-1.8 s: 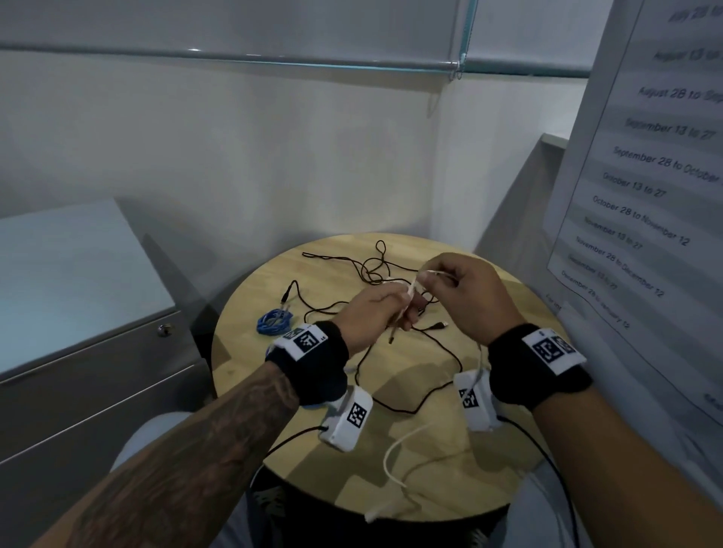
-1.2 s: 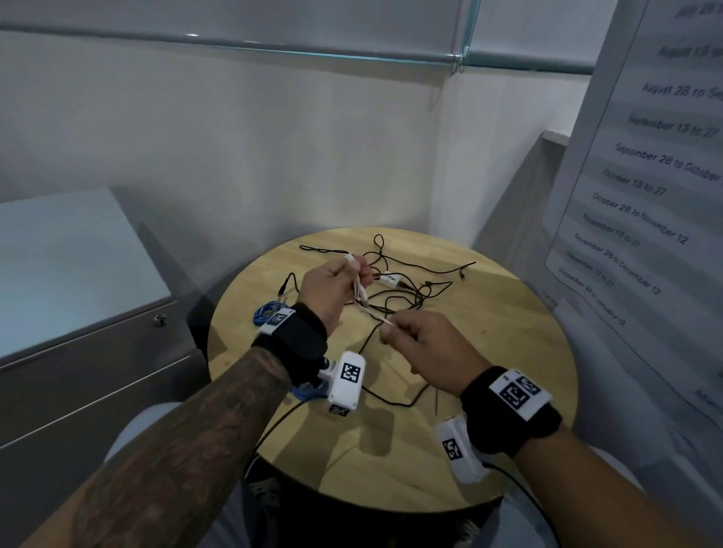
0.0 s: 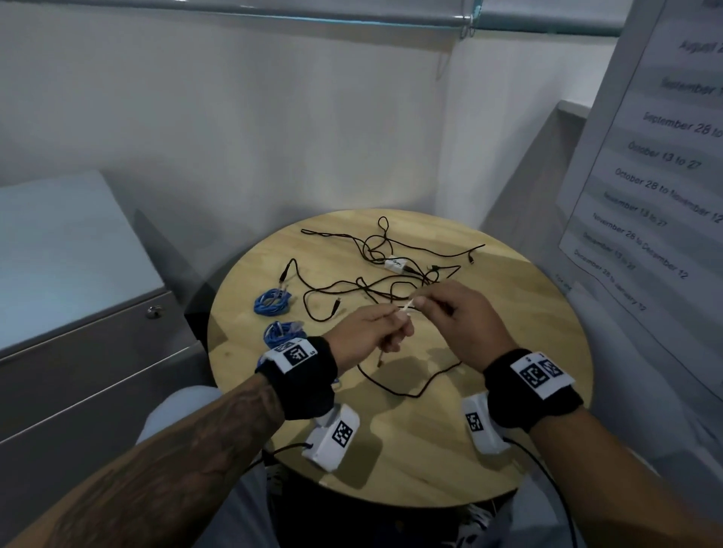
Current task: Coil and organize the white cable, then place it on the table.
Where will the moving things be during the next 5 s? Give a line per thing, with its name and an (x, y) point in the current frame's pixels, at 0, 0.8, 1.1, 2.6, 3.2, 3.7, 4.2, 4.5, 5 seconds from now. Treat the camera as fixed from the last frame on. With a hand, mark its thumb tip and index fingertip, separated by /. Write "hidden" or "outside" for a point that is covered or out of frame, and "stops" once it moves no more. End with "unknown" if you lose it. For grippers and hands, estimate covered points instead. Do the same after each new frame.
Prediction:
white cable: (402, 311) (385, 335) (393, 337) (387, 342) (397, 357) (383, 329) (385, 331) (381, 330) (359, 327)
left hand: (400, 309)/(407, 333) (373, 312)/(377, 330) (379, 317)/(383, 334) (394, 338)/(392, 343) (399, 344)/(395, 350) (378, 315)/(388, 319) (377, 321)/(386, 319) (370, 316)/(374, 312) (353, 309)/(350, 316)
right hand: (418, 298)/(412, 302) (397, 341)/(388, 345) (414, 319)/(406, 316) (394, 327)/(394, 321) (427, 297)/(417, 302) (405, 326)/(394, 325) (381, 340)/(373, 338) (395, 333)/(383, 336) (381, 347)/(378, 331)

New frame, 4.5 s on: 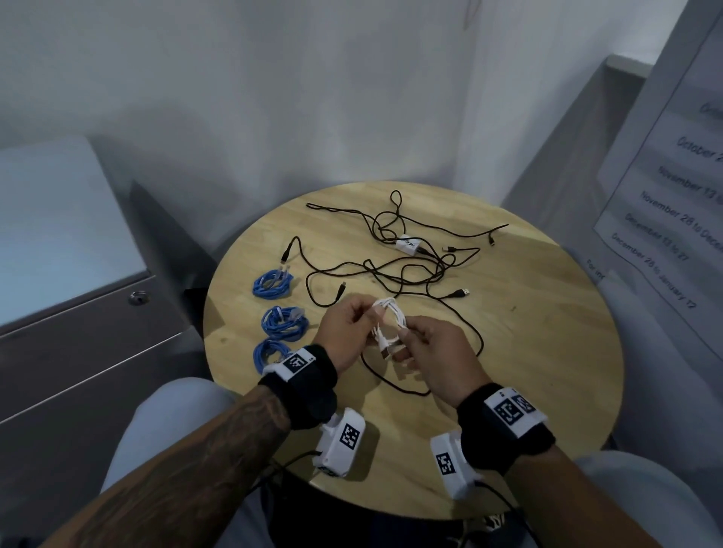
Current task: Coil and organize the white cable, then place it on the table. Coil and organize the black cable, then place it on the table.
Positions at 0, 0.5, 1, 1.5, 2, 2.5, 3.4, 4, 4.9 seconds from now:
white cable: (389, 323) (364, 320) (358, 330) stops
black cable with white charger: (413, 251) (413, 251) (413, 251) (431, 261) (444, 237) (435, 171) (414, 139) (361, 125) (382, 182)
left hand: (377, 306)/(381, 301) (358, 299)/(355, 306) (348, 309)/(342, 307) (423, 247)/(421, 248) (441, 226)/(437, 224) (446, 143)/(453, 145) (374, 150)/(368, 181) (313, 87)/(318, 104) (358, 133)/(370, 128)
right hand: (405, 327)/(390, 330) (388, 343)/(385, 325) (439, 384)/(448, 384) (431, 328)/(439, 335) (448, 303)/(453, 312) (456, 189)/(458, 177) (516, 165)/(501, 185) (507, 263)/(505, 272) (418, 272)/(415, 291)

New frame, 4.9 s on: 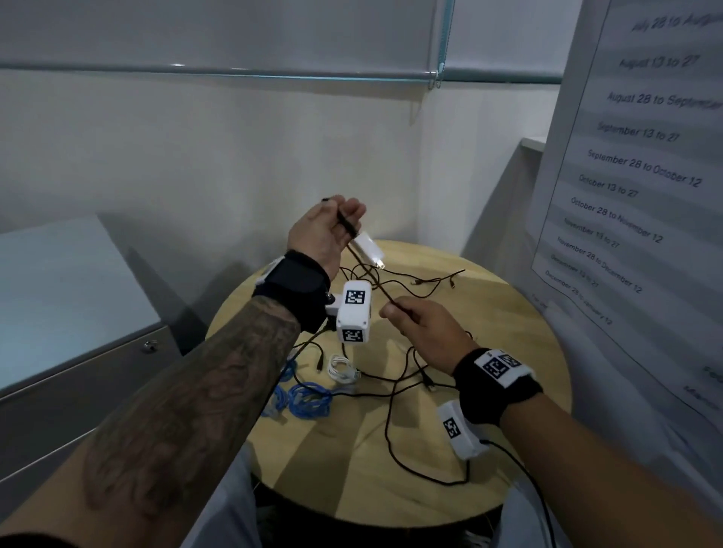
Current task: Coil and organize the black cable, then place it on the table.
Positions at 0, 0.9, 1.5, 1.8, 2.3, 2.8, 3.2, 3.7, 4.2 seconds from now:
black cable with white charger: (355, 240) (362, 277) (378, 309) (357, 278) (370, 304) (352, 284) (370, 318) (345, 289) (378, 331)
left hand: (335, 206)/(344, 203) (344, 252)/(353, 249) (382, 284)/(389, 302) (336, 256)/(347, 251) (371, 284)/(381, 295) (331, 262)/(341, 258) (371, 288)/(381, 308) (323, 273)/(332, 270) (385, 299)/(391, 317)
right hand: (387, 305)/(386, 321) (377, 315)/(372, 327) (404, 262)/(400, 261) (395, 295)/(386, 301) (394, 268)/(387, 280) (369, 316)/(363, 328) (387, 285)/(385, 300) (363, 337)/(358, 348) (402, 291)/(394, 291)

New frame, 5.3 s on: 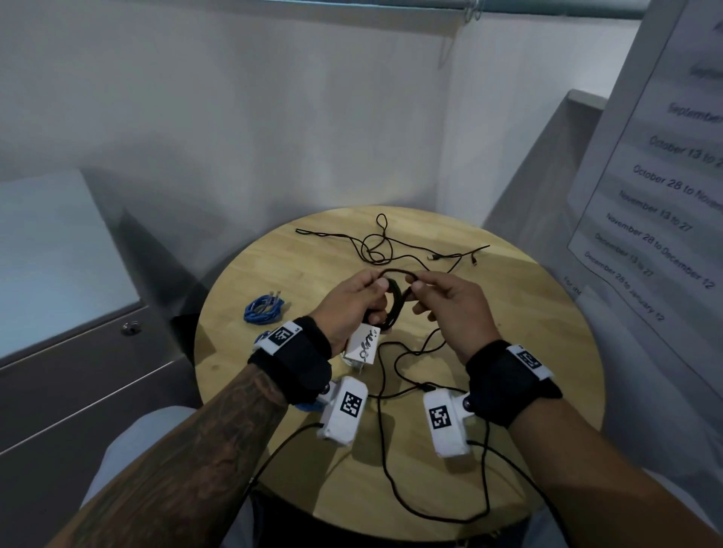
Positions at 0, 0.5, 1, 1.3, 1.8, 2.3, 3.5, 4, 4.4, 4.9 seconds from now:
black cable with white charger: (385, 308) (382, 309) (391, 315) (393, 321) (391, 325) (399, 320) (395, 308) (394, 306) (396, 312) (385, 292)
left hand: (387, 282)/(392, 289) (382, 284)/(389, 289) (394, 290)/(397, 290) (400, 295)/(402, 290) (401, 301)/(396, 311) (409, 302)/(403, 319) (390, 281)/(401, 282) (391, 278)/(402, 277) (396, 287)/(407, 279) (382, 266)/(389, 265)
right hand: (419, 284)/(409, 276) (402, 298)/(396, 287) (385, 285)/(406, 285) (402, 276)/(408, 289) (405, 285)/(402, 298) (420, 266)/(429, 288) (411, 291)/(404, 286) (398, 286)/(403, 283) (407, 289)/(402, 297) (415, 269)/(422, 278)

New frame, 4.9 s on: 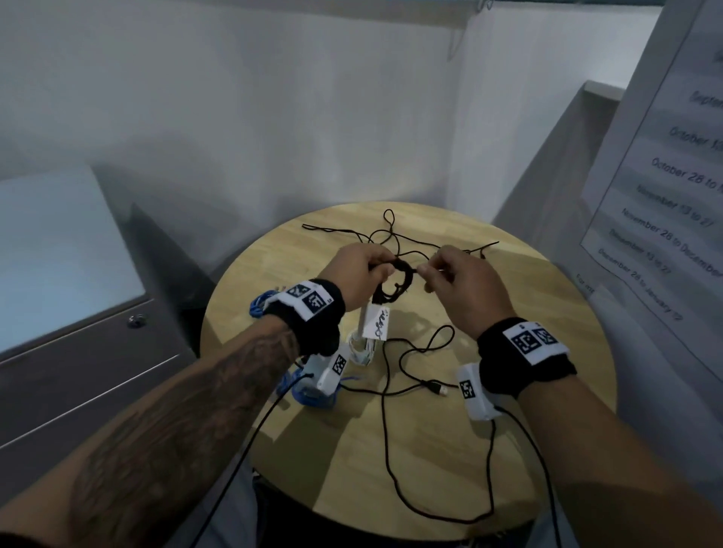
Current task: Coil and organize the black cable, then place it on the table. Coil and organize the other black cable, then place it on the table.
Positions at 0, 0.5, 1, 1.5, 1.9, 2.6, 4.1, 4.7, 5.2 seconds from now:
black cable with white charger: (389, 287) (343, 286) (351, 297) stops
black USB cable: (390, 393) (396, 389) (449, 323) (483, 283) (532, 257) (462, 284) (424, 302) (433, 293) (394, 295)
left hand: (388, 262)/(394, 260) (334, 272)/(333, 274) (392, 222)/(386, 220) (420, 301)/(419, 309) (394, 262)/(407, 269) (472, 253)/(478, 264) (391, 240)/(406, 230) (419, 284)/(428, 307) (376, 249)/(391, 243)
right hand: (421, 265)/(428, 274) (435, 386)/(428, 379) (502, 300)/(496, 304) (576, 235)/(572, 232) (630, 224)/(610, 228) (458, 281)/(471, 274) (436, 302)/(427, 309) (461, 265)/(452, 242) (401, 316)/(390, 322)

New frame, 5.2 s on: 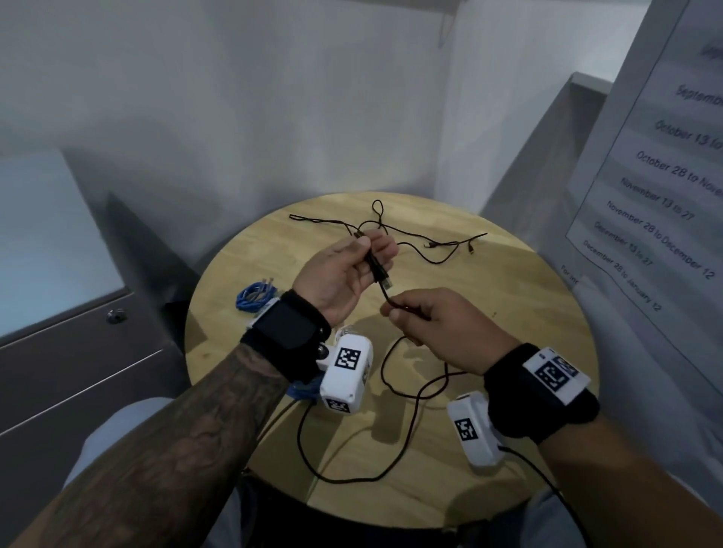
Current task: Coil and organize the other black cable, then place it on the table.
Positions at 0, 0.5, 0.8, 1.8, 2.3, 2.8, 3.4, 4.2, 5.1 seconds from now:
black USB cable: (385, 288) (411, 304) (396, 283) (362, 263) (400, 304) (351, 270) (379, 286) (393, 297) (389, 305)
left hand: (365, 241)/(381, 235) (409, 288)/(425, 309) (390, 254)/(406, 250) (345, 235)/(358, 226) (403, 286)/(423, 303) (347, 246)/(360, 240) (372, 265)/(398, 265) (387, 281)/(407, 297) (392, 276)/(385, 303)
right hand: (391, 309)/(381, 315) (441, 263)/(440, 266) (411, 282)/(398, 295) (391, 314)/(375, 316) (424, 272)/(421, 280) (373, 328)/(368, 342) (407, 288)/(389, 292) (414, 272)/(406, 287) (418, 274)/(407, 275)

